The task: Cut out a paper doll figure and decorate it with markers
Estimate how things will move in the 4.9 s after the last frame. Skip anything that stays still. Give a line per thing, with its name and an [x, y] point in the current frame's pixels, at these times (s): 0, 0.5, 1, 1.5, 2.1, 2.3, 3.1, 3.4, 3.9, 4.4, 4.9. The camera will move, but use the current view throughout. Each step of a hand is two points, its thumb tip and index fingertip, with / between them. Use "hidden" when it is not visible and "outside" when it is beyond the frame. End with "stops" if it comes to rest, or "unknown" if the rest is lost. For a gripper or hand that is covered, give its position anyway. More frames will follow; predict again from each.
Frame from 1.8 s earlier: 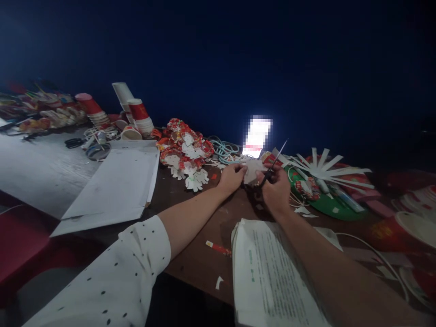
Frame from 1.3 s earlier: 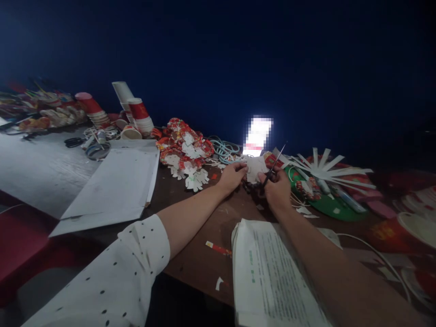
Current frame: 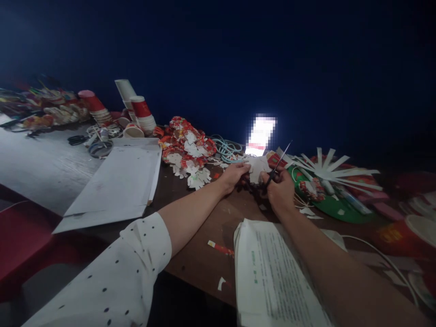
black-handled scissors: [276, 167] [278, 166] [280, 168] [277, 166] [274, 167] [278, 166] [255, 173] [253, 174] stops
white and red paper cutout: [258, 168] [259, 168] [261, 168] [260, 167] [255, 167] [256, 168] [241, 158] stops
left hand: [253, 165]/[251, 170] [254, 168]/[250, 168] [253, 170]/[254, 167] [253, 168]/[251, 169] [257, 170]/[255, 167] [256, 171]/[255, 167] [246, 157]/[245, 154] stops
right hand: [261, 171]/[269, 165] [263, 172]/[271, 165] [266, 171]/[273, 165] [263, 172]/[271, 165] [258, 172]/[268, 166] [262, 172]/[270, 165] [249, 177]/[247, 174] [247, 178]/[246, 176] stops

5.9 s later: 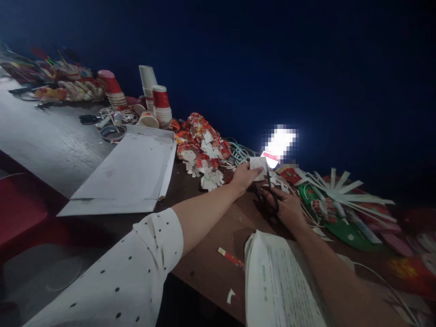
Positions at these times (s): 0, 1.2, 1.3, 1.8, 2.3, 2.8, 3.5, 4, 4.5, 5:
right hand: [263, 191]/[261, 189] [264, 191]/[261, 188] [264, 190]/[261, 188] [264, 191]/[261, 193] [264, 190]/[263, 196] [263, 191]/[260, 192] [266, 192]/[263, 191] [268, 192]/[264, 194] [267, 194]/[266, 200] [266, 194]/[262, 193]

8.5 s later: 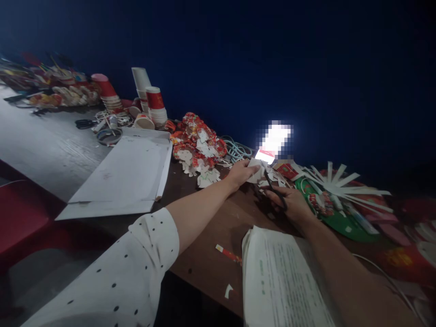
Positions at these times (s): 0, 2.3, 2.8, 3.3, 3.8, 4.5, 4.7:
white and red paper cutout: [257, 171] [260, 174] [261, 174] [261, 175] [262, 175] stops
right hand: [265, 191]/[261, 188] [264, 188]/[266, 197] [264, 189]/[266, 196] [263, 187]/[265, 196] [261, 190]/[261, 193] [263, 190]/[263, 192] [263, 190]/[265, 194]

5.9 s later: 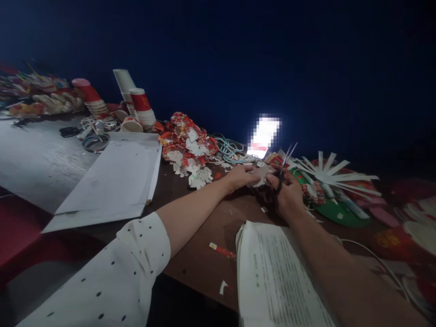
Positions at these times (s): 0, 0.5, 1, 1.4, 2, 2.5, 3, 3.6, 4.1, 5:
black-handled scissors: [281, 170] [280, 171] [263, 175] [259, 177] stops
white and red paper cutout: [261, 174] [259, 170] [242, 154] [247, 153] [248, 155] stops
left hand: [261, 178]/[261, 175] [261, 167]/[257, 164] [251, 157]/[247, 159] [253, 159]/[252, 159] [253, 160]/[254, 159] [253, 161]/[254, 160] [253, 161]/[254, 161] [254, 161]/[254, 161] [254, 160]/[254, 159] [255, 162]/[257, 162]
right hand: [269, 174]/[272, 165] [267, 174]/[270, 166] [256, 178]/[253, 173] [253, 181]/[249, 179] [253, 182]/[249, 180] [253, 182]/[249, 182] [252, 183]/[249, 182] [252, 182]/[249, 183] [252, 181]/[248, 180] [252, 182]/[249, 179]

